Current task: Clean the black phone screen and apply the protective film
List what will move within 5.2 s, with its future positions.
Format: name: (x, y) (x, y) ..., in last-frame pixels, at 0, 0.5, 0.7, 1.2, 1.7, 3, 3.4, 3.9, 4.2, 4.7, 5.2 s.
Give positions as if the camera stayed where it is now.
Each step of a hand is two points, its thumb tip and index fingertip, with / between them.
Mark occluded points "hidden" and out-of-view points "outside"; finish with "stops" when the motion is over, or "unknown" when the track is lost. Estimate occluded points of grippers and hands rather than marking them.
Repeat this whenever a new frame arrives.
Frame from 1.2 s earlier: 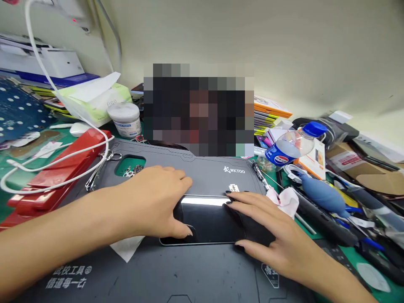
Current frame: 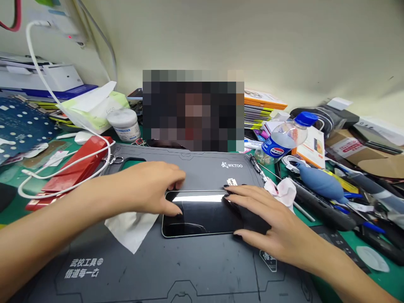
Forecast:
left hand: (174, 212)/(174, 194) (173, 186)/(179, 196) (177, 202)/(177, 195) (179, 208)/(178, 196) (181, 200)/(179, 191) (181, 194)/(183, 181) (182, 197)/(185, 183) (185, 198)/(186, 182) (186, 204)/(189, 187) (175, 168)/(176, 164) (186, 180)/(187, 171)

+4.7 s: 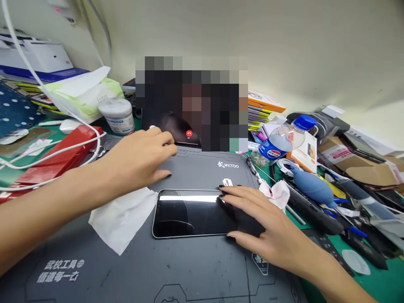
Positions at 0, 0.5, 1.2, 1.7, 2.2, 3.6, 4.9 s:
left hand: (169, 166)/(171, 161) (181, 178)/(183, 169) (199, 194)/(191, 200) (190, 187)/(191, 191) (153, 200)/(153, 199) (159, 208)/(152, 198) (159, 210)/(156, 190)
right hand: (232, 224)/(221, 201) (233, 223)/(220, 200) (233, 226)/(221, 202) (232, 224)/(221, 200) (234, 223)/(222, 199) (233, 223)/(220, 198) (238, 233)/(234, 178)

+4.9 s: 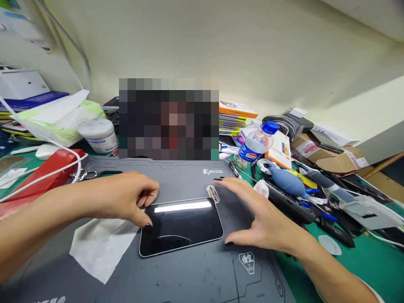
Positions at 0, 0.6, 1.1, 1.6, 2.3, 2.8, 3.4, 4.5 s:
small white printed sticker: (213, 194) (213, 198) (226, 194) hidden hidden hidden hidden (228, 178)
left hand: (144, 226)/(141, 206) (144, 224)/(139, 207) (142, 222)/(138, 207) (142, 224)/(138, 207) (144, 224)/(137, 207) (145, 224)/(139, 206) (146, 224)/(140, 207) (141, 244)/(152, 221)
right hand: (222, 237)/(215, 184) (220, 202)/(208, 186) (229, 193)/(229, 189) (233, 197)/(227, 184) (233, 191)/(231, 177) (233, 195)/(227, 182) (237, 201)/(221, 179) (244, 193)/(225, 183)

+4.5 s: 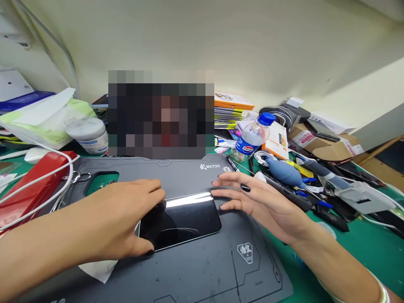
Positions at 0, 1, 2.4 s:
left hand: (140, 239)/(150, 216) (148, 238)/(151, 215) (183, 229)/(177, 213)
right hand: (242, 184)/(223, 176) (240, 181)/(221, 181) (220, 202)/(217, 182)

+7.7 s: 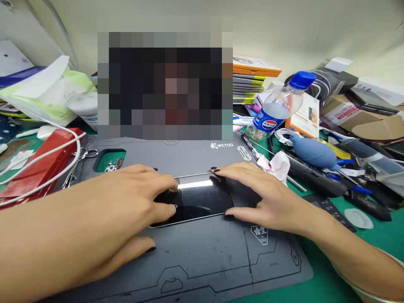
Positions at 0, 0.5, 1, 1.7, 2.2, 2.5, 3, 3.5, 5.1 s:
left hand: (162, 235)/(174, 224) (169, 244)/(182, 229) (172, 248)/(187, 227) (185, 256)/(197, 222) unknown
right hand: (226, 206)/(215, 175) (225, 208)/(215, 175) (224, 209)/(215, 175) (225, 210)/(213, 176) (225, 210)/(214, 178) (225, 211)/(215, 180) (224, 210)/(214, 179) (224, 211)/(214, 179) (231, 221)/(219, 172)

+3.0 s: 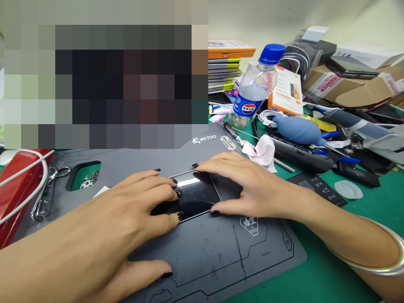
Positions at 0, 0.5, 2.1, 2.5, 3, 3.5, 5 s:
right hand: (210, 205)/(194, 175) (210, 205)/(195, 175) (218, 215)/(199, 166) (216, 217)/(196, 172) (215, 217)/(196, 171) (213, 218)/(194, 172) (212, 221)/(193, 173)

